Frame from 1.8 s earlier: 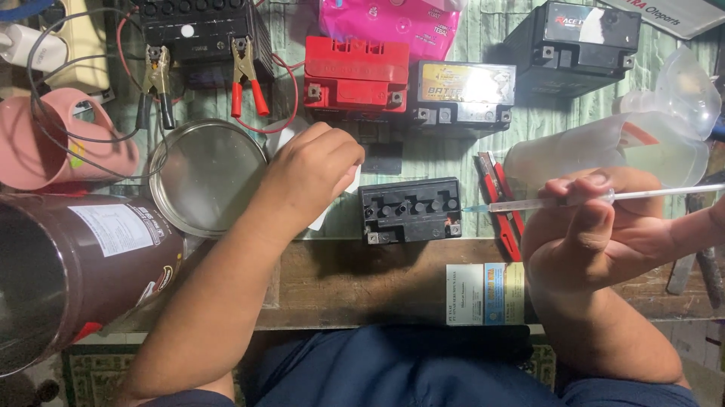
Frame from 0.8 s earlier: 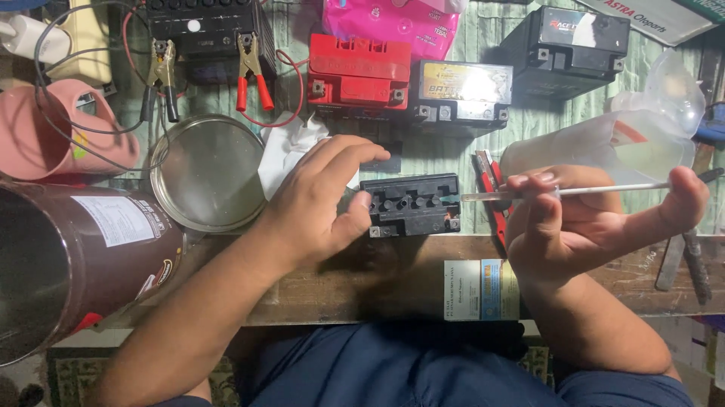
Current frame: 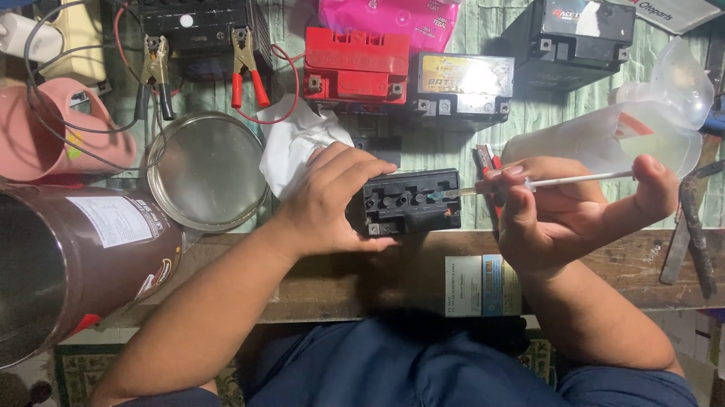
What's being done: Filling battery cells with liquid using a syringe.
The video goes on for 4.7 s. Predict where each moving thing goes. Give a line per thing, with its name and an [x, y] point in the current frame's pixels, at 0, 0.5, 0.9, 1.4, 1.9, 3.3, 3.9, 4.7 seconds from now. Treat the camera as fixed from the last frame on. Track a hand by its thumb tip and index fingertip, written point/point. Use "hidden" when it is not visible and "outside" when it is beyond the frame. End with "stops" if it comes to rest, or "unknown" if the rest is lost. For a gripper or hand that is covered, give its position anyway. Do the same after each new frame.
thin clear syringe with white plunger: [526, 185] [520, 183] [520, 183] [518, 184] [515, 187] [492, 205] stops
left hand: [398, 243]/[390, 168] [399, 240]/[390, 168] [357, 240]/[378, 131] [331, 181]/[373, 134] [383, 255]/[389, 167] [388, 247]/[392, 156] stops
right hand: [527, 186]/[630, 166] [516, 183]/[615, 167] [518, 184]/[614, 167] [515, 185]/[612, 168] [512, 188]/[606, 173] [497, 217]/[581, 212] [502, 212]/[564, 217] [497, 206]/[536, 201]

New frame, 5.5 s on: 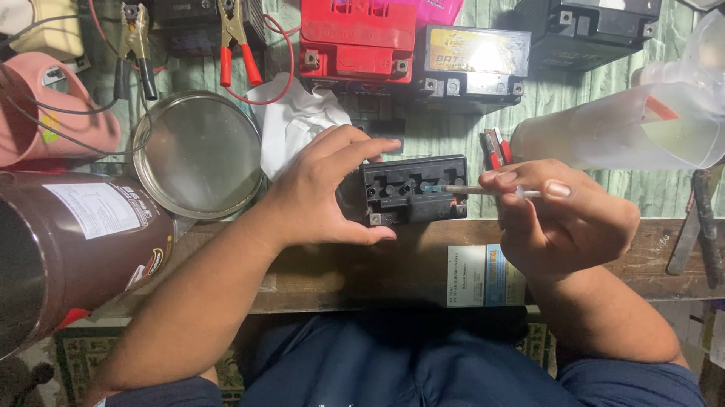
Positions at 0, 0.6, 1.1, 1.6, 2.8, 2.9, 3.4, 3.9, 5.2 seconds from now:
thin clear syringe with white plunger: [510, 192] [672, 206] outside outside outside outside outside outside hidden
left hand: [390, 237]/[395, 146] [372, 214]/[380, 165] outside/[543, 397] outside outside outside outside outside outside
right hand: [513, 191]/[548, 186] outside outside outside [716, 101]/outside [716, 102]/outside [700, 102]/outside [697, 99]/outside [702, 102]/outside

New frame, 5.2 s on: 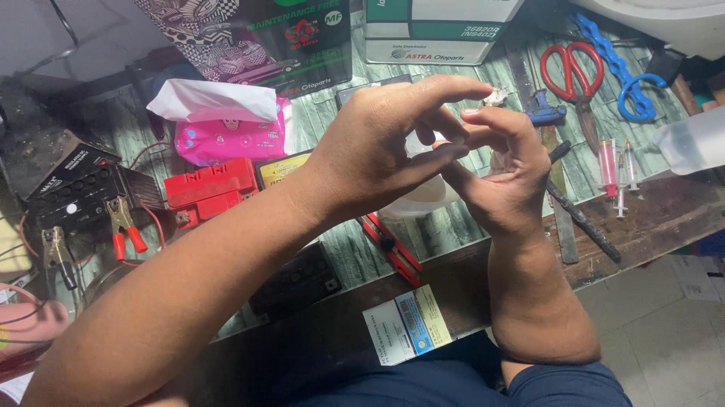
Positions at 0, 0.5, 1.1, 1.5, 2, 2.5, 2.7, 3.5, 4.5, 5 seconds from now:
left hand: [467, 148]/[484, 96] [466, 150]/[485, 96] [468, 145]/[486, 91] [472, 146]/[486, 93] [477, 144]/[486, 92] [479, 144]/[488, 91] [478, 143]/[486, 90] [476, 145]/[489, 89] [487, 139]/[494, 89] [487, 138]/[495, 82]

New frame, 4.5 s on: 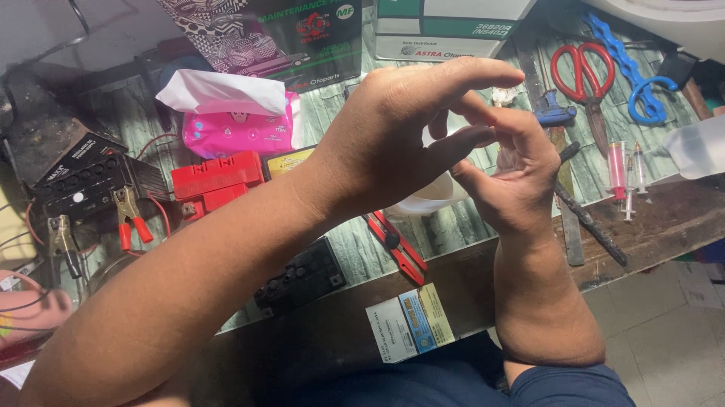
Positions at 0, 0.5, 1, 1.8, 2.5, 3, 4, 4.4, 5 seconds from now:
left hand: [501, 134]/[511, 82] [501, 134]/[513, 76] [502, 132]/[513, 76] [512, 128]/[515, 76] [510, 124]/[513, 74] [508, 120]/[519, 80] [514, 114]/[527, 78] [526, 131]/[532, 72] [522, 114]/[533, 69]
right hand: [452, 161]/[479, 114] [448, 157]/[478, 115] [450, 156]/[477, 118] [448, 154]/[475, 122] [447, 154]/[475, 125] [446, 153]/[473, 129] [447, 154]/[473, 128] [447, 155]/[477, 120] [446, 153]/[472, 120]

